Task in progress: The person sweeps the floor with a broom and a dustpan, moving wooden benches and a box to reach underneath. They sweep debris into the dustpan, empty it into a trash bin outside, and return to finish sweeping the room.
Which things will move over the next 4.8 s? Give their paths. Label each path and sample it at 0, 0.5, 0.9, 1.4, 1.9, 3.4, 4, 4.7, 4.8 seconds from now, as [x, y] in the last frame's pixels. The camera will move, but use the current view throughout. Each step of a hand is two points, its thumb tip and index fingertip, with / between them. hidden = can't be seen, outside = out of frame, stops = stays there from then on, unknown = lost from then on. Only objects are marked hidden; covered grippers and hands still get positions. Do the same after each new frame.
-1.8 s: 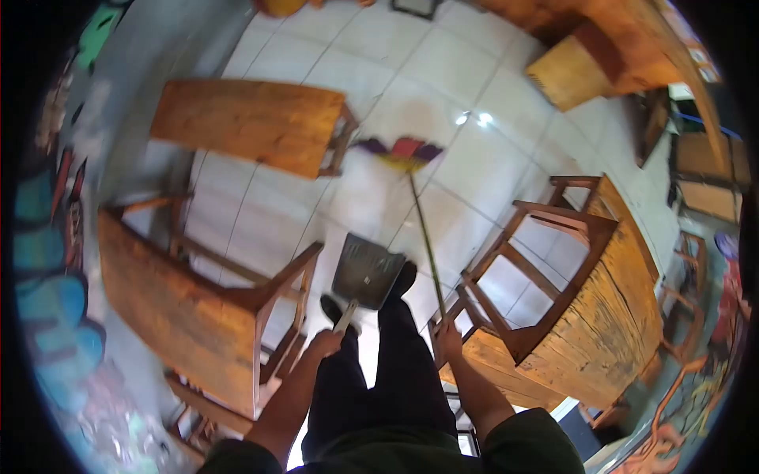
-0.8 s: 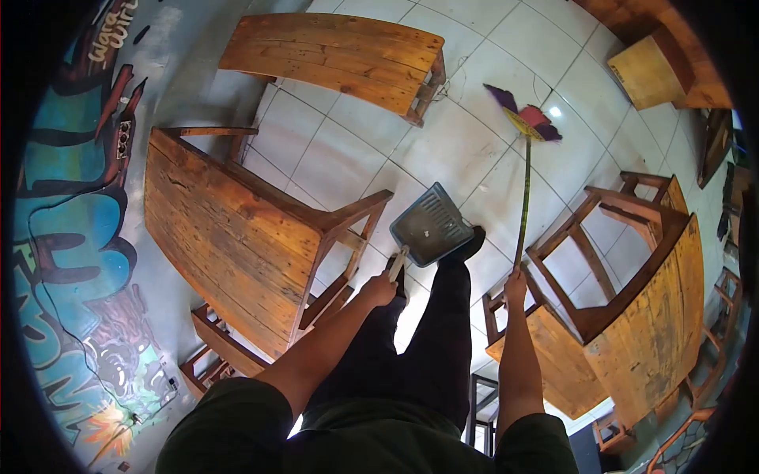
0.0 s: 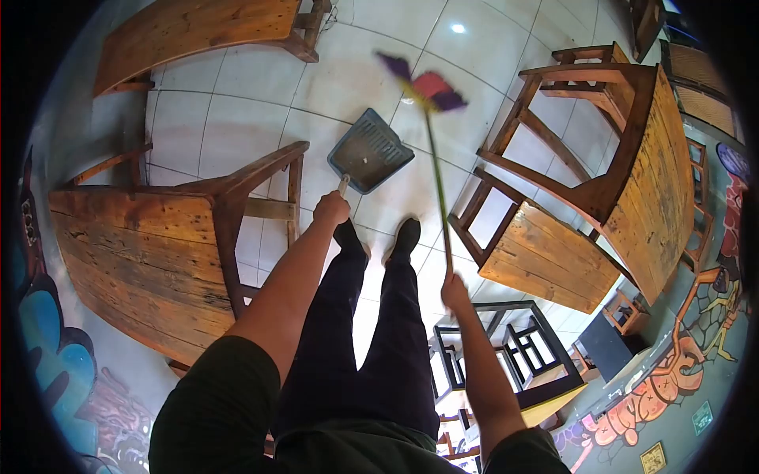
broom with purple and red bristles: [427, 115] [422, 114] [432, 87] [382, 125] [395, 161] [201, 98] [176, 63] [158, 91] [157, 90]
dark long-handled dustpan: [370, 153] [360, 157] [351, 161] [347, 163] [346, 220] [322, 159] [317, 158] [323, 155] [316, 154]
white paper scrap: [408, 100] [370, 154] [355, 156] [353, 158] [352, 213] [321, 161] [313, 157] [321, 150] [315, 148]
left hand: [341, 203]/[338, 198] [333, 210]/[331, 204] [324, 215]/[320, 213] [327, 222]/[320, 217] [341, 260]/[336, 261] [367, 213]/[370, 213] [363, 226]/[360, 226] [373, 219]/[370, 216] [363, 218]/[363, 217]
right hand: [449, 270]/[449, 281] [480, 322]/[477, 329] [453, 225]/[455, 231] [490, 318]/[491, 320] [485, 296]/[488, 294] [340, 87]/[322, 76] [232, 69]/[230, 62] [259, 77]/[255, 68] [249, 76]/[245, 70]

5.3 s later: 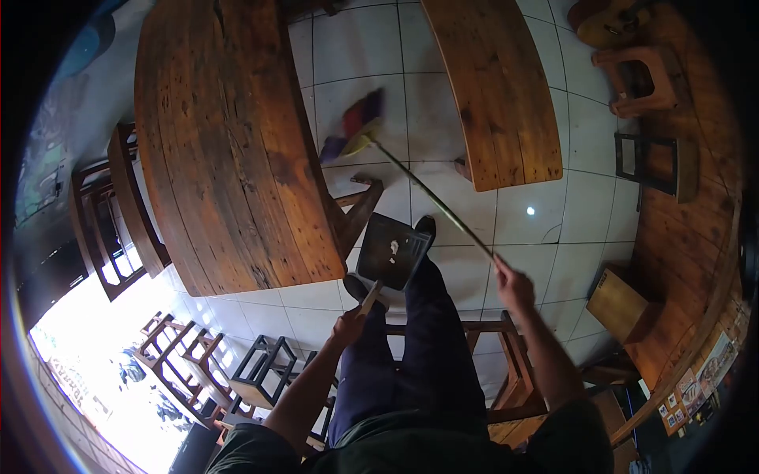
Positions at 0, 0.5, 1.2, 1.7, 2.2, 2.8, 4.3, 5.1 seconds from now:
broom with purple and red bristles: [374, 142] [388, 121] [333, 109] [324, 70] [332, 83] [391, 38] [457, 256] [467, 343]
dark long-handled dustpan: [391, 252] [391, 248] [389, 245] [389, 245] [378, 247] [384, 241] [380, 277] [377, 304]
small red and white cigarette pack: hidden [377, 154] [377, 114] [431, 158] [428, 157] [428, 157] [471, 294] [440, 298]
white paper scrap: [394, 246] [394, 241] [390, 239] [390, 236] [375, 239] [386, 232] [386, 270] [385, 301]
left hand: [363, 318]/[362, 308] [367, 313]/[366, 304] [366, 310]/[363, 301] [357, 315]/[359, 308] [354, 307]/[353, 299] [352, 310]/[354, 305] [336, 324]/[338, 311] [316, 321]/[317, 308]
right hand: [499, 270]/[498, 255] [546, 171]/[538, 156] [436, 179]/[434, 171] [416, 176]/[412, 154] [426, 169]/[426, 156] [426, 122]/[428, 108] [496, 385]/[500, 375] [401, 375]/[394, 375]

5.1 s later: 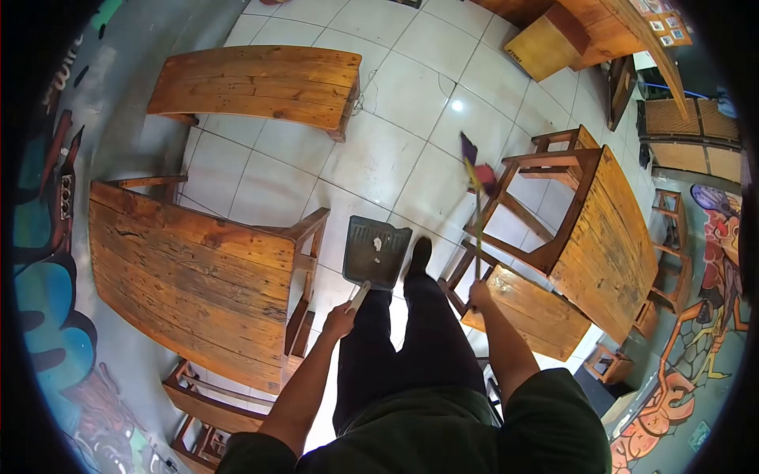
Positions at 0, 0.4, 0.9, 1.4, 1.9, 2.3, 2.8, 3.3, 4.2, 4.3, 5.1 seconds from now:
broom with purple and red bristles: [478, 197] [438, 200] [404, 189] [398, 195] [392, 277] [455, 249] [415, 311] [380, 274] [432, 347] [425, 360] [479, 351]
dark long-handled dustpan: [376, 252] [378, 273] [377, 284] [372, 323] [369, 336] [367, 352] [367, 360] [361, 363] [391, 375] [390, 378] [386, 385]
small red and white cigarette pack: [414, 200] [415, 214] [415, 214] [418, 275] [417, 276] [417, 276] [397, 322] hidden hidden hidden hidden
white paper scrap: [377, 244] [382, 266] [379, 277] [374, 316] [372, 328] [370, 346] [370, 354] [363, 356] [396, 371] [396, 375] [391, 383]
left hand: [354, 310]/[350, 305] [360, 315]/[355, 309] [360, 348]/[353, 337] [365, 370]/[359, 363] [351, 380]/[347, 373] [343, 390]/[339, 382] [340, 392]/[338, 384] [346, 398]/[342, 392] [359, 400]/[356, 395] [355, 402]/[353, 396] [350, 410]/[347, 403]
right hand: [476, 278]/[475, 286] [455, 324]/[457, 328] [446, 296]/[451, 292] [445, 297]/[448, 298] [439, 366]/[444, 366] [441, 338]/[443, 339] [419, 398]/[419, 399] [414, 362]/[418, 359] [415, 429]/[411, 430] [404, 442]/[401, 443] [424, 382]/[420, 380]

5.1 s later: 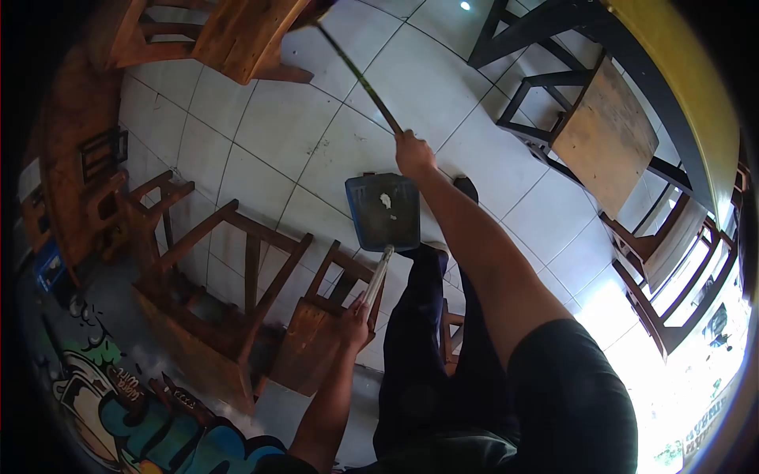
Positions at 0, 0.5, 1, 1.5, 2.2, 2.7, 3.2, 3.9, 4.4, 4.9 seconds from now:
broom with purple and red bristles: [323, 31] [424, 110] outside [400, 99] [426, 46] [306, 132] [300, 217] [319, 187] [383, 245] [369, 233]
dark long-handled dustpan: [384, 212] [367, 187] [381, 197] [385, 231] [375, 235] [380, 264] [404, 288] [393, 292] [380, 274] [382, 272]
small red and white cigarette pack: hidden hidden hidden [370, 181] [370, 181] [370, 181] [370, 181] [370, 181] [376, 208] [396, 229]
white paper scrap: [385, 200] [365, 176] [379, 184] [384, 219] [373, 221] [375, 255] [398, 280] [389, 287] [377, 268] [383, 278]
left hand: [364, 302]/[367, 293] [363, 290]/[367, 280] [368, 302]/[369, 287] [385, 314]/[383, 299] [371, 322]/[371, 311] [394, 338]/[393, 328] [422, 357]/[423, 346] [423, 325]/[423, 319] [406, 307]/[407, 305] [410, 316]/[408, 310]
right hand: [402, 139]/[409, 142] [538, 269]/[544, 271] [414, 29]/[421, 34] [515, 251]/[520, 256] [504, 210]/[505, 199] [496, 205]/[505, 201] [436, 210]/[449, 201] [495, 251]/[504, 244] [519, 315]/[532, 323] [565, 318]/[574, 318]

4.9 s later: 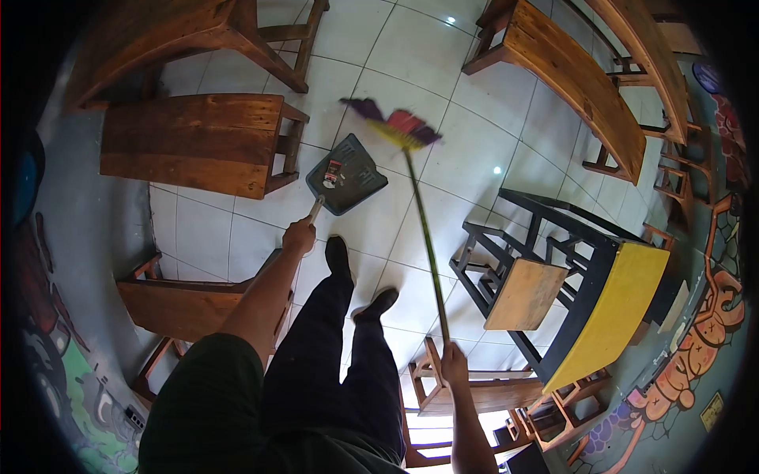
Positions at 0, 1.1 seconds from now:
broom with purple and red bristles: [408, 153] [386, 109]
dark long-handled dustpan: [346, 175] [334, 210]
small red and white cigarette pack: [332, 173] [320, 210]
white paper scrap: [339, 179] [330, 218]
left hand: [310, 225]/[309, 220] [313, 264]/[311, 259]
right hand: [450, 343]/[446, 352] [450, 268]/[452, 271]

